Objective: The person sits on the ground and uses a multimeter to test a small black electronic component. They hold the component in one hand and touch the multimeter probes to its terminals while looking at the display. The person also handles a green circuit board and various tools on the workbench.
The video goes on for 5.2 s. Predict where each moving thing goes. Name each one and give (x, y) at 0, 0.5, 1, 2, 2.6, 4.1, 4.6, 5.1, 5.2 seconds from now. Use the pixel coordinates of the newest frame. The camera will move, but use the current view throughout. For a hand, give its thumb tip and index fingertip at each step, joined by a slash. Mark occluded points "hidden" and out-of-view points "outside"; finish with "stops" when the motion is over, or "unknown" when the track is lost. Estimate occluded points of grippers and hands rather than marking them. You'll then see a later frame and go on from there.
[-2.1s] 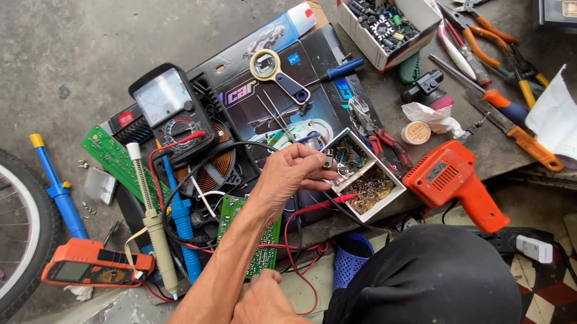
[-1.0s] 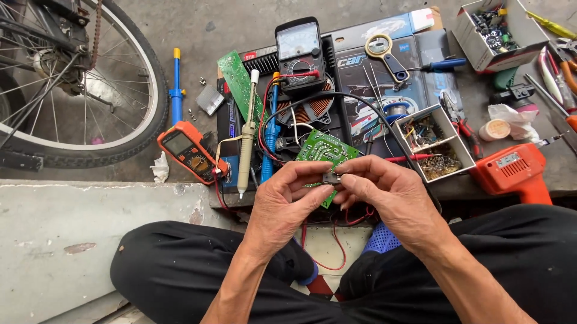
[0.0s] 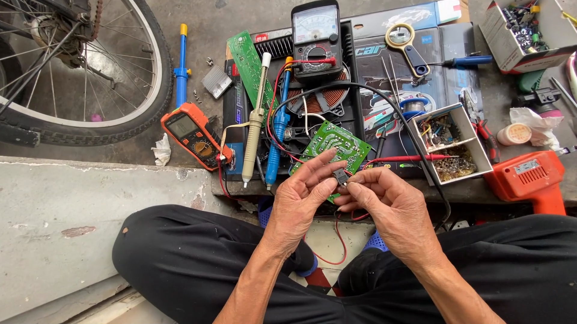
small black electronic component: (341, 176) (341, 182) (342, 182) (341, 183) (338, 185) hidden (289, 180) (301, 191) (304, 184)
left hand: (334, 182)/(335, 151) (334, 184)/(335, 153) (335, 184)/(336, 155) (334, 185)/(335, 156) (335, 184)/(336, 160) (303, 188)/(311, 175) (303, 180)/(304, 169) (306, 196)/(309, 184) (307, 190)/(310, 177)
right hand: (353, 187)/(349, 186) (348, 190)/(345, 186) (347, 191)/(346, 187) (349, 192)/(349, 186) (339, 194)/(343, 191) (462, 117)/(466, 126) (384, 174)/(390, 174) (382, 154)/(379, 177) (376, 148)/(377, 181)

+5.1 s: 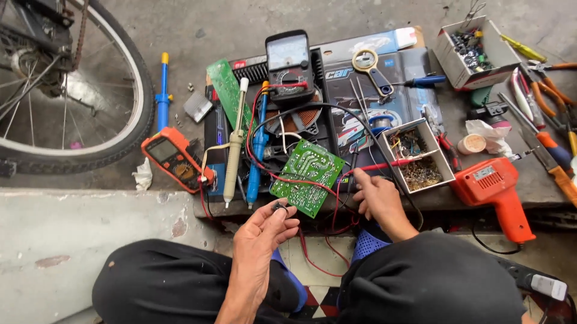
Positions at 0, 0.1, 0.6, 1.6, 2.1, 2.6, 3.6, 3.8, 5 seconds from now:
small black electronic component: (279, 208) (281, 201) (275, 187) (237, 207) (258, 199) (262, 201) (271, 209) (271, 209) (276, 205)
red multimeter probe: (383, 166) (383, 166) (380, 192) (303, 209) (315, 214) (321, 214) (323, 217) (323, 218) (308, 220)
black multimeter probe: (352, 165) (352, 165) (355, 210) (282, 225) (302, 223) (299, 230) (302, 233) (301, 233) (291, 235)
left hand: (283, 213)/(286, 201) (284, 207)/(288, 194) (270, 194)/(277, 184) (233, 217)/(244, 205) (255, 209)/(263, 199) (261, 210)/(267, 205) (269, 216)/(275, 212) (268, 216)/(276, 212) (274, 216)/(280, 206)
right hand: (354, 169)/(354, 192) (350, 164)/(353, 195) (365, 228)/(358, 227) (282, 245)/(283, 220) (304, 233)/(298, 239) (299, 233)/(303, 237) (301, 235)/(305, 238) (301, 235)/(305, 238) (291, 239)/(295, 241)

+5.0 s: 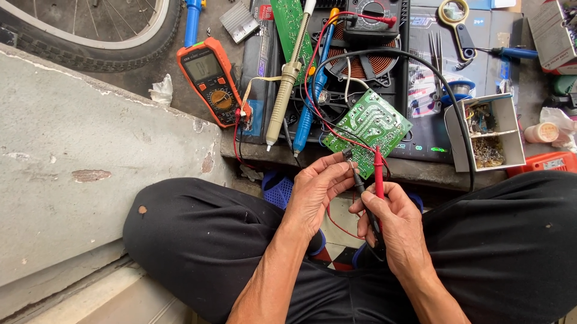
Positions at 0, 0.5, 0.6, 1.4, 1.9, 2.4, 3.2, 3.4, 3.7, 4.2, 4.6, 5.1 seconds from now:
small black electronic component: (347, 154) hidden hidden hidden hidden hidden (395, 197) (386, 190) (378, 184) (353, 163) stops
red multimeter probe: (379, 176) (388, 177) (401, 174) (477, 186) (466, 180) (468, 184) (420, 183) (417, 183) (414, 171) (382, 186) stops
black multimeter probe: (362, 189) (370, 192) (380, 189) (445, 190) (435, 185) (438, 186) (406, 188) (406, 185) (401, 178) (373, 195) (371, 197) (368, 198)
left hand: (346, 165)/(347, 155) (319, 150)/(328, 150) (296, 152)/(306, 153) (332, 196)/(329, 194) (331, 192)/(334, 200) (340, 196)/(339, 199) (392, 208)/(395, 203) (389, 202)/(387, 219) (373, 178)/(382, 172) (352, 168)/(356, 158) stops
right hand: (365, 193)/(367, 195) (373, 194)/(374, 197) (382, 191)/(384, 193) (451, 197)/(453, 200) (439, 195)/(439, 195) (441, 195)/(443, 196) (402, 194)/(397, 206) (396, 191)/(396, 191) (397, 187)/(391, 190) (379, 201)/(375, 205) (377, 203)/(375, 205) (373, 203)/(372, 204)

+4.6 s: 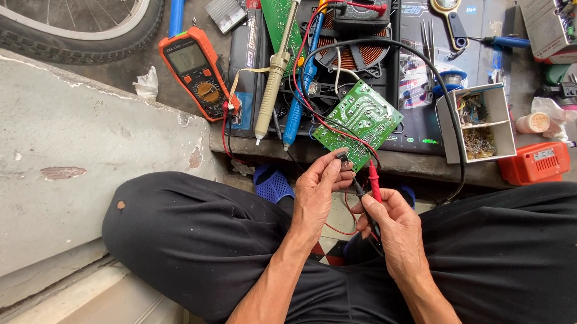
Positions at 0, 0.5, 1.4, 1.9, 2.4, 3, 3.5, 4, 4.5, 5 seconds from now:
small black electronic component: (343, 157) (343, 158) (343, 160) (342, 160) (343, 159) (341, 163) (345, 165) (343, 168) (345, 168) (350, 158)
red multimeter probe: (374, 182) (374, 184) (372, 183) (373, 182) (371, 182) (371, 183) (368, 183) (365, 184) (361, 182) (382, 182)
black multimeter probe: (361, 192) (358, 193) (355, 192) (356, 190) (356, 190) (355, 191) (352, 192) (350, 194) (348, 194) (365, 190)
left hand: (338, 162)/(346, 150) (339, 164)/(348, 152) (339, 165)/(346, 152) (338, 165)/(346, 153) (340, 167)/(345, 157) (339, 169)/(344, 160) (338, 171)/(344, 157) (340, 169)/(341, 160) (343, 173)/(340, 163) (345, 177)/(339, 171)
right hand: (366, 198)/(364, 201) (363, 199)/(362, 199) (361, 197)/(360, 198) (361, 196)/(361, 197) (361, 195)/(359, 198) (361, 196)/(360, 199) (357, 196)/(357, 198) (352, 194)/(354, 198) (350, 194)/(352, 197) (368, 194)/(369, 199)

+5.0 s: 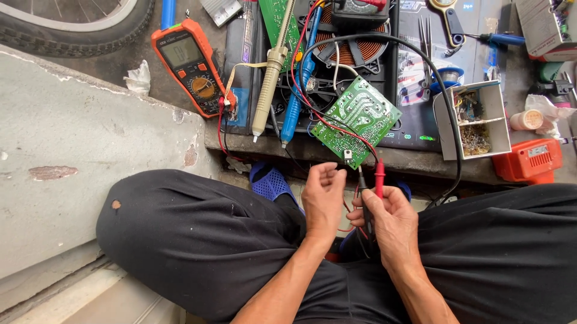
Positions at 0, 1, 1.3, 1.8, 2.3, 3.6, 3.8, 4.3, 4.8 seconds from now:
small black electronic component: (348, 155) (335, 158) (338, 158) (340, 160) (341, 161) (344, 140) (344, 145) (343, 159) (342, 173)
red multimeter probe: (380, 179) (374, 180) (369, 181) (368, 179) (366, 178) (365, 149) (337, 131) (346, 126) (362, 149)
black multimeter probe: (363, 187) (355, 188) (352, 190) (352, 189) (350, 188) hidden hidden hidden hidden
left hand: (343, 174)/(337, 169) (334, 163)/(335, 156) (338, 165)/(338, 155) (340, 166)/(339, 157) (340, 168)/(339, 157) (310, 160)/(314, 157) (307, 161)/(315, 158) (315, 161)/(322, 156) (331, 179)/(333, 175)
right hand: (366, 192)/(367, 196) (361, 194)/(361, 197) (357, 195)/(358, 197) (354, 191)/(355, 192) (353, 189)/(354, 192) (355, 159)/(354, 155) (341, 145)/(340, 132) (338, 138)/(349, 128) (345, 157)/(348, 153)

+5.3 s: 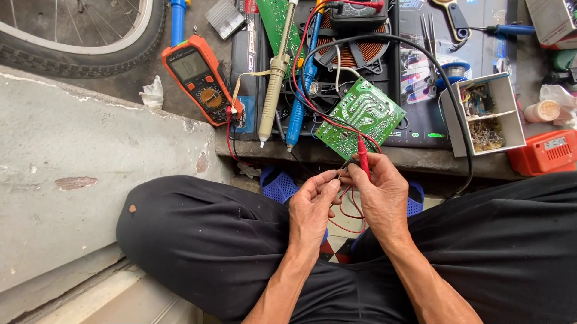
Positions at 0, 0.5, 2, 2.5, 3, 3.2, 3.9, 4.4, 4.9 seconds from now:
red multimeter probe: (363, 157) (358, 161) (352, 167) (349, 169) (352, 167) (351, 168) (350, 169) (351, 169) (382, 161)
right hand: (349, 164)/(353, 153) (346, 167)/(350, 156) (344, 173)/(347, 160) (342, 173)/(344, 160) (344, 173)/(348, 160) (344, 174)/(347, 162) (345, 176)/(346, 164) (346, 177)/(347, 166) (369, 170)/(377, 148)

